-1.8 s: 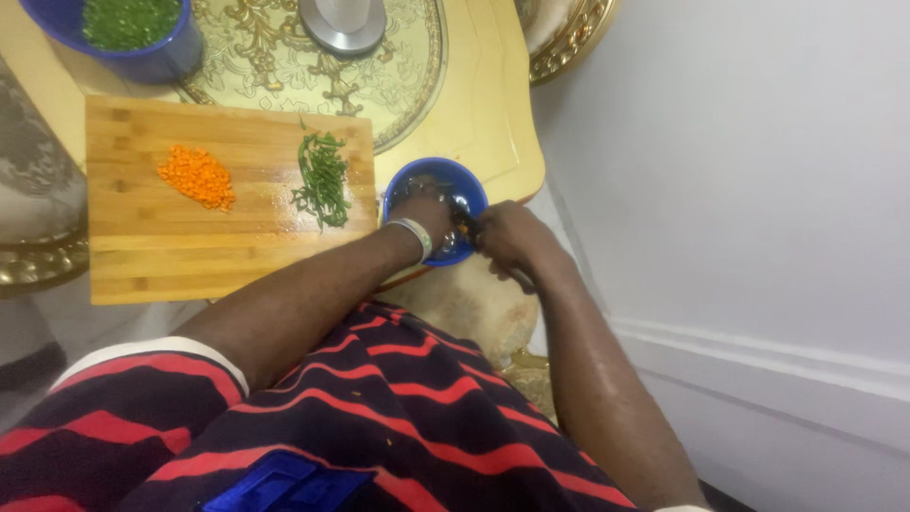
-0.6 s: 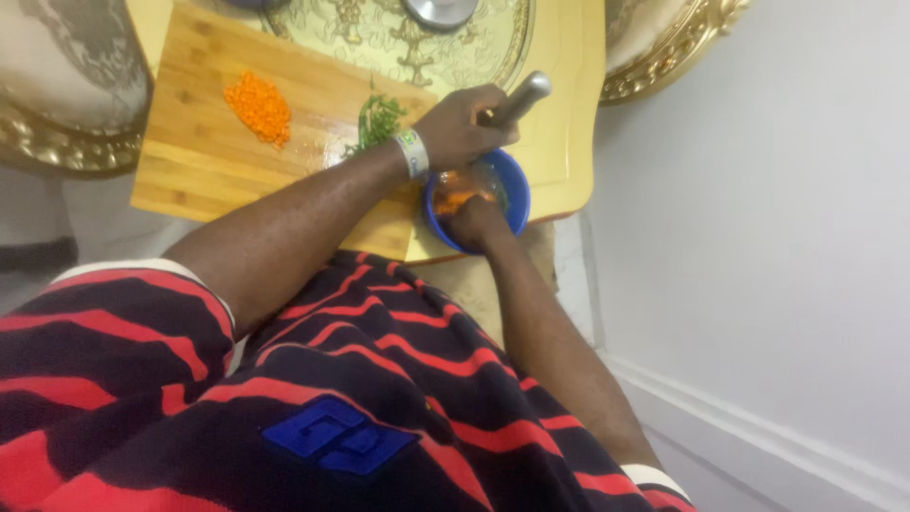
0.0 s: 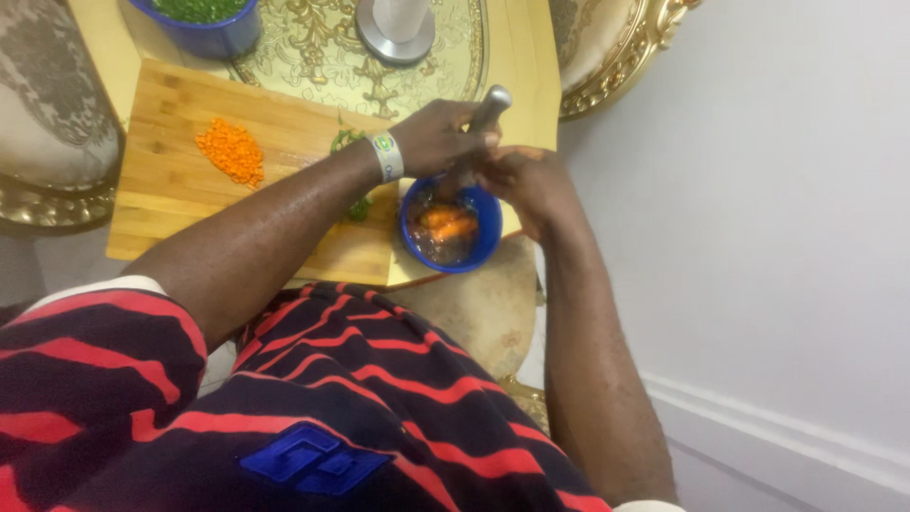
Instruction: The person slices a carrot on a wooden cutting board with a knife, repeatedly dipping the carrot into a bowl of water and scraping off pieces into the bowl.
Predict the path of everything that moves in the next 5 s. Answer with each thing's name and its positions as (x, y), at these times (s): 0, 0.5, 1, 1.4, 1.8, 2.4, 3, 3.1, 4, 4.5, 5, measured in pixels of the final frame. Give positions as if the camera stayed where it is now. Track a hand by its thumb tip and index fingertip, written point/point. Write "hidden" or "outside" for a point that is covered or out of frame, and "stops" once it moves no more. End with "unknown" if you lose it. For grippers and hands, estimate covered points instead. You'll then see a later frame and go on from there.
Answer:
steel kitchen knife: (476, 131) (445, 220) (421, 247) (404, 251) (424, 236) (506, 193) (622, 222) (638, 223) (643, 233) (637, 235) (569, 275)
peeled carrot piece: hidden hidden hidden hidden hidden hidden hidden hidden (451, 230) (448, 210) (453, 225)
left hand: (494, 140)/(486, 142) (440, 217)/(447, 232) (415, 265)/(438, 245) (393, 263)/(426, 249) (415, 243)/(443, 232) (500, 199)/(496, 195) (472, 225)/(468, 227) (476, 240)/(472, 238) (453, 209)/(455, 193) (456, 220)/(453, 195) (445, 244)/(452, 192)
right hand: (494, 155)/(483, 160) (468, 187)/(455, 192) (466, 193)/(462, 195) (444, 246)/(456, 248) (479, 213)/(461, 210) (491, 236)/(500, 210) (627, 211)/(627, 209) (646, 208)/(643, 209) (689, 231)/(667, 227) (684, 236)/(660, 231) (613, 296)/(595, 285)

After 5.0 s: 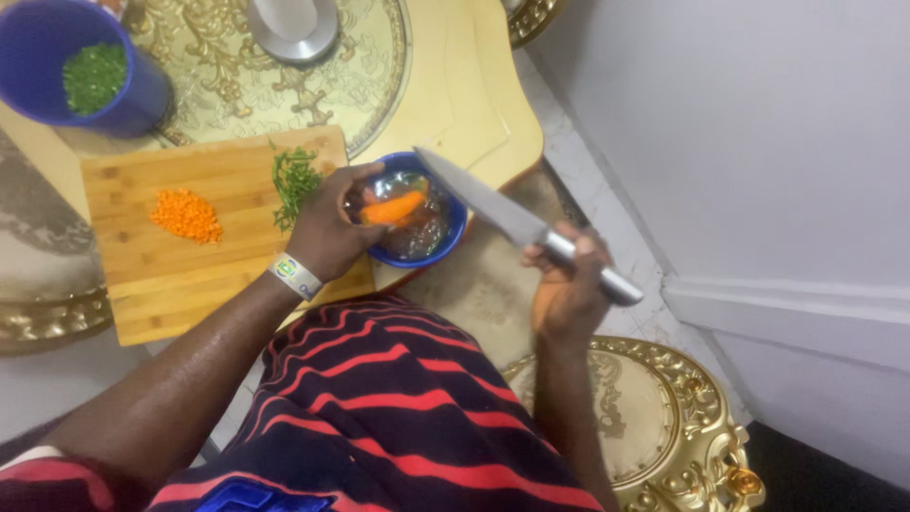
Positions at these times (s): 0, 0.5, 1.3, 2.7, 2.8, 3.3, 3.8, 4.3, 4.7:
steel kitchen knife: (529, 230) (507, 241) (575, 212) (525, 294) (534, 290) (510, 288) (468, 301) (510, 174) (382, 244)
peeled carrot piece: (392, 209) (391, 223) (393, 207) (504, 233) (515, 224) (471, 220) (354, 264) (327, 253) (345, 243)
left hand: (390, 231)/(381, 174) (374, 223)/(372, 213) (383, 208)/(393, 208) (429, 239)/(424, 222) (425, 240)/(424, 228) (436, 255)/(433, 188) (349, 241)/(364, 223) (325, 235)/(352, 214) (344, 250)/(363, 228)
right hand: (581, 242)/(562, 233) (562, 250)/(541, 240) (660, 221)/(612, 209) (527, 225)/(528, 221) (538, 214)/(536, 212) (501, 212)/(497, 211) (464, 216)/(460, 238) (586, 238)/(572, 213) (401, 281)/(406, 281)

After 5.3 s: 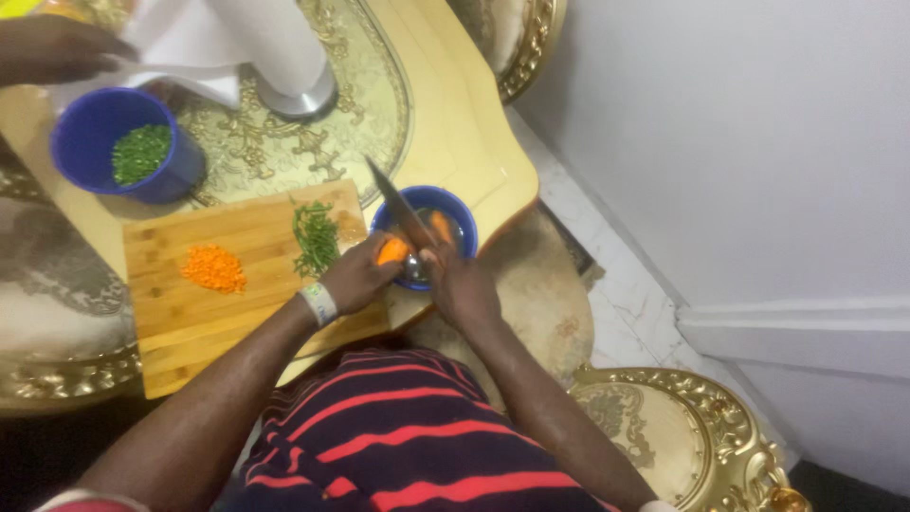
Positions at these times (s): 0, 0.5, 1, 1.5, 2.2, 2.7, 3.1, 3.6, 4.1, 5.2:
steel kitchen knife: (411, 225) (425, 208) (425, 216) (422, 227) (424, 218) (347, 280) (312, 288) (326, 277) (306, 301) (319, 320)
peeled carrot piece: (392, 252) (411, 254) (413, 256) (403, 272) (359, 277) (243, 322) (230, 322) (287, 309) (296, 303) (311, 302)
left hand: (401, 262)/(396, 251) (422, 264)/(414, 247) (424, 261)/(419, 246) (405, 263)/(409, 283) (370, 282)/(376, 268) (251, 327)/(246, 320) (237, 328)/(227, 314) (294, 312)/(279, 311) (292, 297)/(283, 291) (305, 300)/(305, 311)
right hand: (426, 257)/(436, 255) (438, 245)/(442, 233) (460, 236)/(463, 242) (458, 253)/(465, 253) (431, 256)/(441, 256) (355, 308)/(371, 315) (323, 314)/(341, 319) (327, 313)/(345, 318) (318, 335)/(335, 329) (309, 351)/(330, 338)

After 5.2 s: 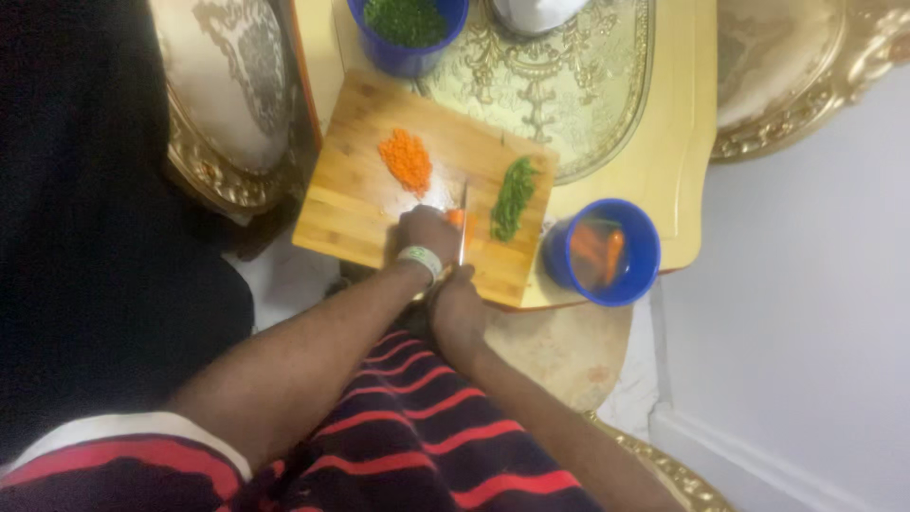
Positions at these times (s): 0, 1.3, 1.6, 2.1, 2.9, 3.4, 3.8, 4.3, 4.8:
steel kitchen knife: (464, 242) (445, 235) (444, 238) (450, 254) (450, 239) (449, 223) (442, 220) (447, 257) (427, 234)
peeled carrot piece: (455, 220) (433, 215) (437, 215) (433, 207) (438, 208) (439, 207) (434, 207) (433, 203) (417, 212)
left hand: (454, 216)/(441, 224) (428, 207)/(425, 205) (431, 202)/(421, 214) (431, 217)/(428, 188) (430, 208)/(432, 208) (436, 213)/(434, 209) (432, 213)/(430, 214) (422, 198)/(424, 199) (411, 207)/(413, 205)
right hand: (444, 265)/(459, 263) (445, 272)/(456, 273) (439, 277)/(452, 279) (447, 295)/(459, 299) (445, 273)/(460, 274) (430, 264)/(449, 264) (427, 265)/(436, 267) (443, 293)/(455, 299) (418, 278)/(435, 278)

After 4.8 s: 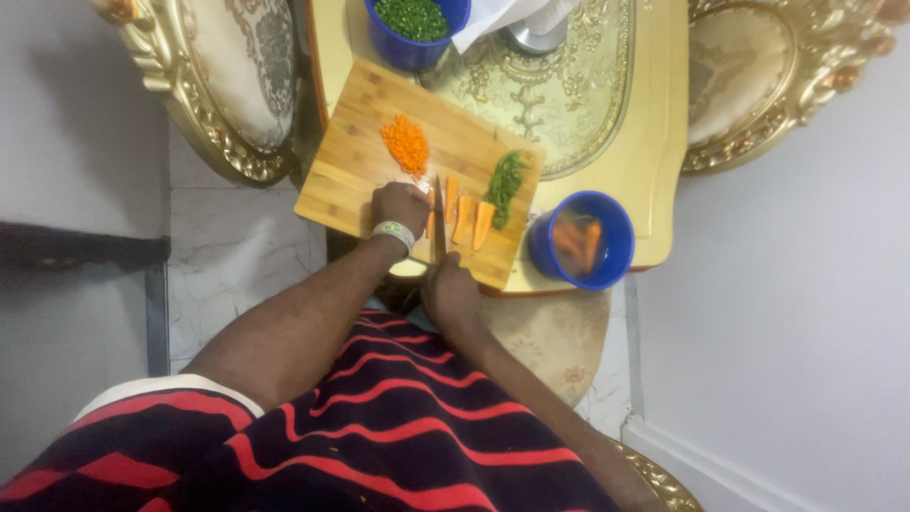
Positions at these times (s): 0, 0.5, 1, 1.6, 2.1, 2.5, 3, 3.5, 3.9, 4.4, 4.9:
steel kitchen knife: (439, 228) (438, 232) (440, 253) (493, 242) (470, 226) (455, 221) (423, 217) (424, 216) (425, 218) (422, 215) (417, 208)
peeled carrot piece: (431, 208) (432, 204) (439, 205) (452, 202) (430, 205) (414, 198) (409, 198) stops
left hand: (426, 202)/(427, 201) (424, 205)/(431, 206) (429, 205)/(432, 205) (450, 210)/(448, 199) (422, 210)/(427, 201) (407, 204)/(406, 192) (404, 208)/(403, 185) (400, 206)/(402, 187) (408, 196)/(403, 190) (401, 196)/(402, 196) (398, 197)/(402, 194)
right hand: (430, 268)/(445, 269) (427, 266)/(446, 269) (431, 284)/(443, 288) (492, 270)/(491, 282) (472, 258)/(481, 263) (459, 253)/(468, 256) (427, 255)/(439, 253) (428, 245)/(437, 250) (429, 259)/(439, 260) (423, 242)/(436, 245) (414, 238)/(431, 243)

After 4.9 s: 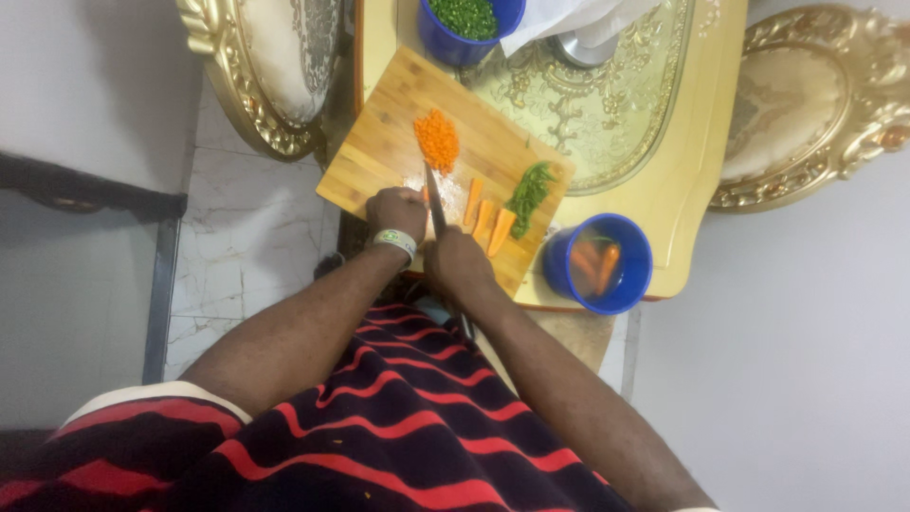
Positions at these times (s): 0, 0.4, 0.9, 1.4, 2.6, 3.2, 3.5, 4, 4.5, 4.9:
steel kitchen knife: (437, 213) (435, 220) (434, 224) (432, 236) (453, 256) (416, 198) (411, 191) (417, 198) (409, 186) (401, 172)
peeled carrot piece: (425, 199) (423, 197) (424, 198) (424, 199) (429, 195) (417, 185) (411, 179) (400, 169) (395, 168) (390, 169)
left hand: (418, 198)/(422, 196) (417, 197)/(421, 198) (418, 202)/(421, 200) (422, 199)/(421, 201) (429, 199)/(419, 194) (390, 176)/(397, 177) (397, 172)/(394, 174) (395, 162)/(389, 166) (385, 165)/(385, 170) (381, 170)/(388, 166)
right hand: (430, 244)/(446, 250) (428, 257)/(438, 261) (426, 272)/(433, 272) (423, 271)/(437, 272) (457, 287)/(469, 288) (423, 232)/(435, 232) (419, 228)/(427, 227) (421, 230)/(432, 236) (412, 223)/(428, 227) (410, 203)/(422, 207)

